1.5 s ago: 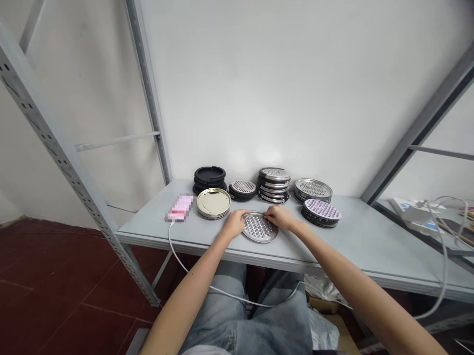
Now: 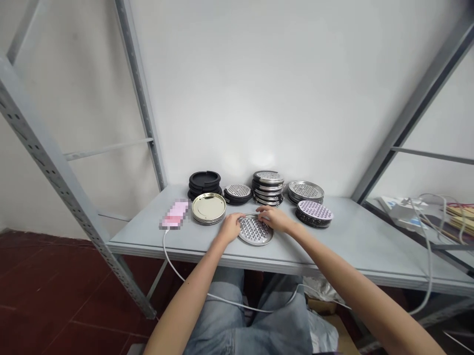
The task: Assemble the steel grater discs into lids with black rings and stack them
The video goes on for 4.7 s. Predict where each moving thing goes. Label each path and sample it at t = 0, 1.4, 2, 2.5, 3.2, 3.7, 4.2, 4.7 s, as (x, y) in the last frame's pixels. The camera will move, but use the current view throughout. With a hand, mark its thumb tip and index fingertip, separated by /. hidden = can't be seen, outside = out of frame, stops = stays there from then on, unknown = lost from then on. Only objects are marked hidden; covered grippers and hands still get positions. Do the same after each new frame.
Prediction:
perforated steel grater disc: (254, 230) (316, 206) (314, 208) (314, 209) (315, 210) stops
left hand: (237, 221)/(247, 217) (236, 220)/(243, 208) (236, 220)/(244, 212) (237, 221)/(245, 214) (237, 220)/(245, 215) (249, 220)/(246, 212) (271, 250)/(257, 214) (268, 243)/(254, 211)
right hand: (261, 219)/(259, 222) (334, 205)/(331, 205) (332, 209)/(330, 209) (332, 211)/(330, 211) (333, 210)/(331, 211) (278, 222)/(274, 214) (269, 220)/(266, 215) (279, 213)/(273, 214)

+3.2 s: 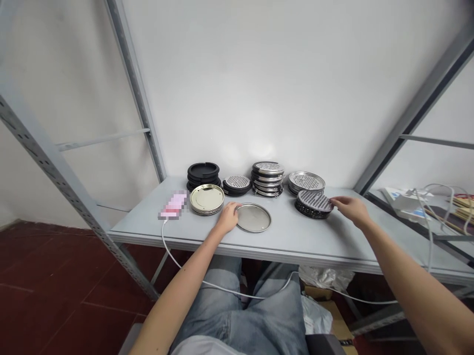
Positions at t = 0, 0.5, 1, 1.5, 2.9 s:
round shallow steel lid: (253, 218) (253, 218) (252, 220) (247, 219) (209, 196)
left hand: (235, 211)/(242, 206) (246, 211)/(243, 203) (267, 240)/(255, 205) (264, 233)/(252, 203) (226, 199)/(203, 183)
right hand: (332, 201)/(330, 202) (275, 213)/(271, 205) (266, 211)/(264, 206) (276, 204)/(271, 205) (271, 208)/(267, 210)

